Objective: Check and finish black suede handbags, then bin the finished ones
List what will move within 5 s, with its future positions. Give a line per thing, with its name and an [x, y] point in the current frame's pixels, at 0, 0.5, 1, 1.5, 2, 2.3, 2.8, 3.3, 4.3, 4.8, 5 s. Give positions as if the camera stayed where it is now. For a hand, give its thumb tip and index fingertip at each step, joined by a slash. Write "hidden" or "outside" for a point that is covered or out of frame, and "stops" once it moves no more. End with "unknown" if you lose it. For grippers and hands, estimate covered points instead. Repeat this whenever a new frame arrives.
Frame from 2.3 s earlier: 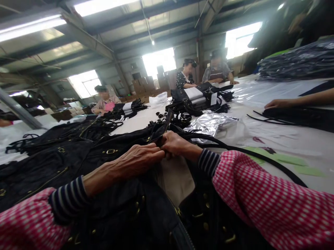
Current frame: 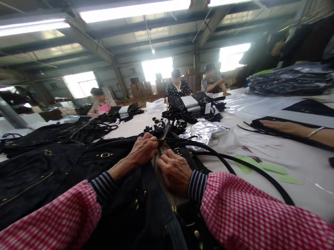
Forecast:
black suede handbag with beige lining: [157, 196] [153, 179] [150, 181] [152, 181] [154, 184] [156, 176] [155, 174] [159, 206] [160, 194] [160, 189] [161, 189]
rolled black strap with white wrap: hidden hidden hidden hidden hidden hidden [174, 119] [199, 151] [193, 152] stops
left hand: [156, 149]/[155, 153] [151, 152]/[150, 153] [145, 154]/[148, 152] [152, 157]/[153, 155] [154, 157]/[154, 157] [151, 158]/[158, 160] [153, 155]/[155, 156] [155, 156]/[154, 154] unknown
right hand: [162, 170]/[160, 168] [151, 154]/[149, 150] [150, 153]/[150, 152] [151, 156]/[154, 155] [154, 153]/[153, 154] [179, 125]/[178, 125] [174, 117]/[174, 118] [202, 160]/[204, 155] [259, 158]/[254, 162] [260, 151]/[262, 155] [259, 154]/[263, 158]

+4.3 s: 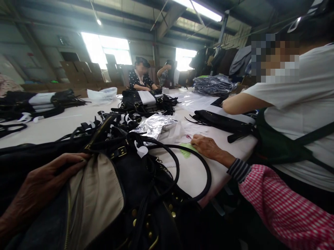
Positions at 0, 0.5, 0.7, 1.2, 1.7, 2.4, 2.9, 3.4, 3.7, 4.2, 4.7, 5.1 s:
black suede handbag with beige lining: [94, 211] [95, 203] [98, 203] [94, 216] [95, 219] [97, 223] [93, 220] [95, 222] [96, 223] [99, 223] stops
rolled black strap with white wrap: [140, 147] [140, 147] [140, 147] [140, 147] [144, 150] [132, 175] [130, 188] stops
right hand: [195, 143]/[193, 146] [195, 137]/[196, 140] [192, 141]/[195, 143] [172, 153]/[175, 153] [139, 153]/[145, 154] [138, 168]/[136, 184] [154, 150]/[157, 154] [157, 158]/[160, 162] [156, 160]/[164, 163] [157, 161]/[164, 163] [152, 160]/[158, 163] [154, 168]/[159, 170]

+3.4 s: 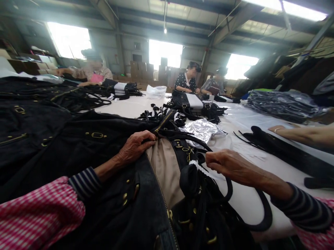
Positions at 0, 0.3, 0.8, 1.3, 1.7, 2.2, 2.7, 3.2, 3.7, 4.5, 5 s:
black suede handbag with beige lining: [156, 189] [156, 190] [157, 192] [158, 192] [158, 191] [159, 191] [160, 191] [159, 191] [154, 180] [151, 167] [155, 190]
right hand: [210, 162]/[211, 167] [214, 164]/[221, 171] [215, 166]/[223, 170] [209, 163]/[215, 167] [214, 171]/[219, 175] [215, 173]/[218, 174] [214, 172]/[218, 173] [201, 165]/[205, 166] [192, 155]/[187, 152] [188, 151]/[190, 152] [189, 153]/[191, 155]

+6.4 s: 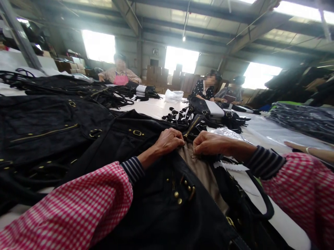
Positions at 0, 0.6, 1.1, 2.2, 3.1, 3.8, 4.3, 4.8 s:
black suede handbag with beige lining: [190, 191] [192, 190] [189, 187] [196, 187] [194, 194] [195, 191] [192, 187] [192, 186]
rolled black strap with white wrap: [222, 175] [221, 175] [228, 178] [231, 174] [224, 182] [224, 179] [216, 168] [217, 170]
left hand: [183, 143]/[184, 145] [186, 143]/[186, 146] [187, 146]/[192, 146] [198, 140]/[200, 139] [193, 142]/[200, 146] [192, 143]/[198, 149] [196, 147]/[197, 148] [200, 146]/[199, 149]
right hand: [198, 154]/[203, 153] [196, 152]/[198, 153] [198, 152]/[200, 152] [215, 141]/[211, 141] [208, 156]/[202, 159] [204, 151]/[201, 153] [198, 144]/[198, 148] [199, 143]/[199, 147]

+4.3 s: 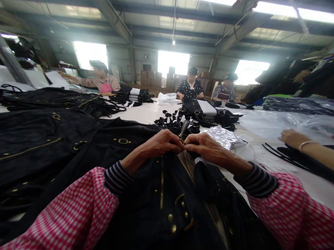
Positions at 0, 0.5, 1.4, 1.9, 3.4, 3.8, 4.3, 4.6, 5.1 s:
black suede handbag with beige lining: [180, 196] [179, 195] [181, 196] [181, 191] [181, 192] [180, 195] [180, 194] [180, 193] [181, 181]
rolled black strap with white wrap: [202, 174] [203, 176] [205, 177] [205, 176] [207, 176] stops
left hand: [182, 152]/[185, 153] [186, 151]/[186, 154] [188, 152]/[189, 153] [189, 153]/[189, 156] [187, 148]/[189, 137] [185, 149]/[187, 139] [189, 146]/[188, 141] [190, 145]/[187, 139] [192, 146]/[189, 141]
right hand: [185, 149]/[186, 153] [185, 148]/[187, 151] [188, 145]/[192, 146] [190, 151]/[189, 154] [188, 143]/[190, 146] [184, 147]/[188, 150] [187, 144]/[189, 149] stops

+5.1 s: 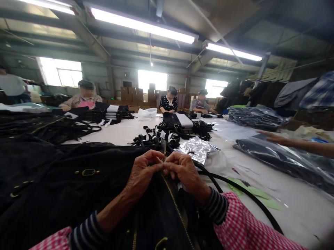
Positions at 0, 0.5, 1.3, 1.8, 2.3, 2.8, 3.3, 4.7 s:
black suede handbag with beige lining: [157, 208] [160, 196] [162, 241] [156, 247] [164, 232] [160, 203] [161, 199] outside
rolled black strap with white wrap: [184, 194] [185, 173] [186, 191] [166, 177] hidden hidden hidden hidden
left hand: [166, 164]/[164, 159] [164, 166]/[176, 165] [159, 218]/[168, 214] [147, 172]/[153, 179] [158, 175]/[162, 174] [168, 146]/[161, 150] [161, 148]/[158, 148] unknown
right hand: [163, 163]/[166, 166] [181, 155]/[180, 146] [181, 206]/[181, 180] [164, 214]/[159, 196] unknown

